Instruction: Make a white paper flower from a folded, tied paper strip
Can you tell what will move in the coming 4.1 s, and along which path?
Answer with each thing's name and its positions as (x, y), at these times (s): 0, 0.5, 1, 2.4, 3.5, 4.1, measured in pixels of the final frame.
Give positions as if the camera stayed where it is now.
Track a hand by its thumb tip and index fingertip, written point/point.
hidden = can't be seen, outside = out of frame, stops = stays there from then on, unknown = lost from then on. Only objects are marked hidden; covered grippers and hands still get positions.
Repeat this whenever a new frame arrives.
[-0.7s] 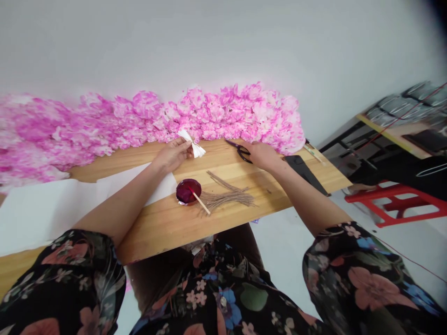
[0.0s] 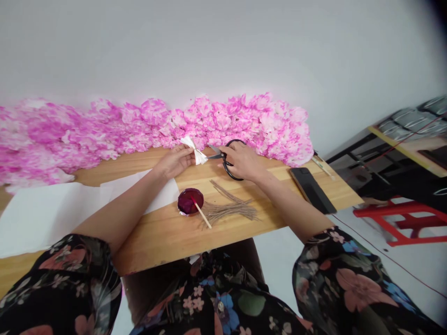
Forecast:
white folded, tied paper strip: (195, 150) (197, 150) (197, 151) (194, 153) (193, 153) (197, 158)
black scissors: (226, 156) (212, 155) (212, 157) (215, 158) (215, 158) (243, 163)
left hand: (196, 149)/(191, 150) (198, 149)/(195, 149) (199, 150)/(195, 151) (196, 152)/(195, 151) (196, 152)/(194, 150) (201, 157)/(195, 155)
right hand: (221, 163)/(218, 149) (210, 159)/(206, 146) (206, 164)/(208, 148) (208, 168)/(207, 150) (209, 167)/(208, 152) (244, 162)/(238, 155)

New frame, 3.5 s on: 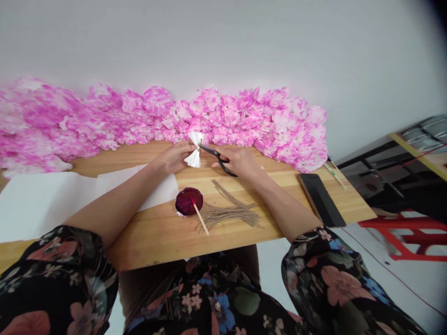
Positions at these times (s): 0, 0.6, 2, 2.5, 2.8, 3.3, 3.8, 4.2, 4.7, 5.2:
white folded, tied paper strip: (196, 149) (200, 155) (196, 148) (201, 152) (206, 147) (207, 144) (204, 146) (206, 144) (202, 149) (202, 147)
black scissors: (219, 156) (248, 164) (255, 164) stops
right hand: (211, 165)/(212, 149) (249, 162)/(244, 155) (222, 280)/(216, 282) (204, 147)/(205, 144) (207, 141)/(214, 148) (221, 131)/(218, 142) (208, 147)/(208, 147) (210, 142)/(210, 146) (208, 143)/(206, 149) (207, 151)/(203, 149)

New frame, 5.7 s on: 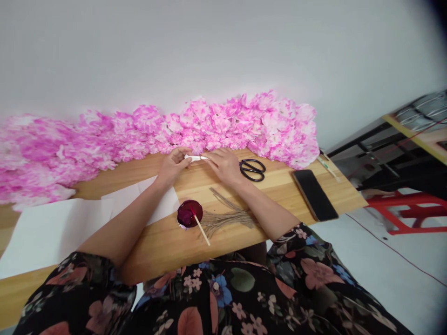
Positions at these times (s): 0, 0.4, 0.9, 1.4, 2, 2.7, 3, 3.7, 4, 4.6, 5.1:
left hand: (193, 160)/(190, 152) (196, 160)/(194, 156) (193, 159)/(192, 159) (186, 151)/(181, 150) (194, 154)/(191, 159) (203, 162)/(200, 166) (196, 156)/(193, 162) (200, 159)/(196, 163) (190, 152)/(189, 156) (195, 160)/(196, 158) (197, 161)/(199, 159)
right hand: (203, 160)/(200, 155) (204, 158)/(200, 154) (204, 159)/(203, 165) (207, 156)/(201, 153) (201, 163)/(196, 154) (204, 155)/(204, 158) (209, 151)/(210, 154) (203, 157)/(203, 156) (208, 151)/(209, 153) (210, 150)/(209, 144) (202, 161)/(199, 156)

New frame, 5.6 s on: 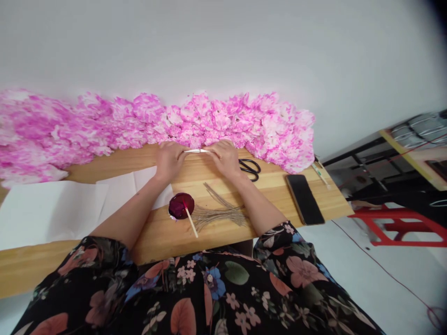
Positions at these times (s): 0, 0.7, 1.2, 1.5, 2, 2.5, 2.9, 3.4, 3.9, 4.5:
black scissors: (244, 167) (244, 167) (244, 167) (244, 167) (236, 166) (238, 162) (218, 163) (213, 163) (213, 164) (240, 163)
left hand: (189, 150)/(189, 153) (196, 154)/(196, 157) (199, 156)/(199, 160) (199, 157)/(199, 160) (194, 152)/(192, 157) (192, 152)/(191, 156) (192, 152)/(191, 157) (193, 153)/(192, 157) (194, 153)/(193, 158) (194, 151)/(193, 154)
right hand: (204, 151)/(201, 151) (197, 157)/(195, 153) (200, 152)/(200, 157) (202, 150)/(202, 156) (231, 155)/(231, 156) (243, 169)/(238, 157) (218, 170)/(217, 161) (208, 168)/(212, 158) (210, 165)/(210, 160) (233, 162)/(228, 151)

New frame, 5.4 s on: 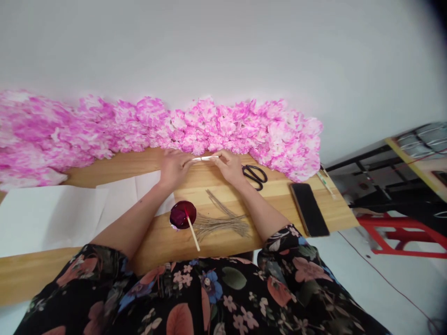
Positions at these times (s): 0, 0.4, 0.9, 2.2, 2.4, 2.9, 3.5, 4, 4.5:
white folded, tied paper strip: (203, 159) (204, 157) (202, 163) (202, 156) (202, 154) (204, 158) (201, 166) (198, 164) (193, 162)
left hand: (196, 157)/(196, 163) (193, 156)/(195, 159) (202, 161)/(202, 166) (193, 157)/(195, 157) (190, 155)/(192, 153) (197, 160)/(197, 155) (201, 163)/(199, 153) (204, 162)/(201, 150) (201, 161)/(195, 153)
right hand: (210, 156)/(209, 160) (209, 158)/(208, 154) (203, 162)/(202, 165) (210, 157)/(208, 156) (211, 157)/(208, 156) (212, 158)/(207, 155) (209, 158)/(205, 153) stops

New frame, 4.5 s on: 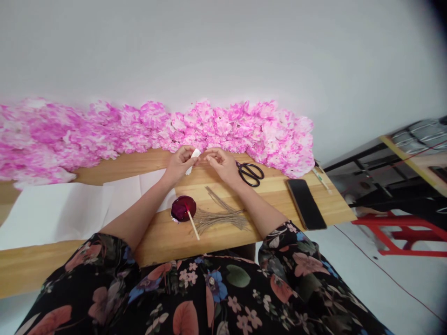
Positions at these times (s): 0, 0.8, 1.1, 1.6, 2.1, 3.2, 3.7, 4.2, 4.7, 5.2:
white folded, tied paper strip: (193, 160) (200, 156) (201, 155) (202, 155) (200, 156) (200, 157) (201, 157) (201, 160) (200, 155) (194, 151)
left hand: (200, 158)/(194, 152) (201, 158)/(199, 147) (202, 160)/(200, 160) (200, 160)/(199, 161) (194, 151)/(190, 155) (203, 158)/(197, 160) (198, 154)/(194, 158) (201, 157)/(196, 161) (198, 152)/(194, 157) (194, 142)/(188, 152)
right hand: (206, 157)/(204, 154) (205, 159)/(203, 160) (206, 157)/(205, 160) (203, 161)/(200, 163) (208, 154)/(208, 156) (204, 159)/(204, 162) (205, 155)/(207, 156) (203, 160)/(202, 162) (203, 154)/(205, 154) (196, 142)/(196, 151)

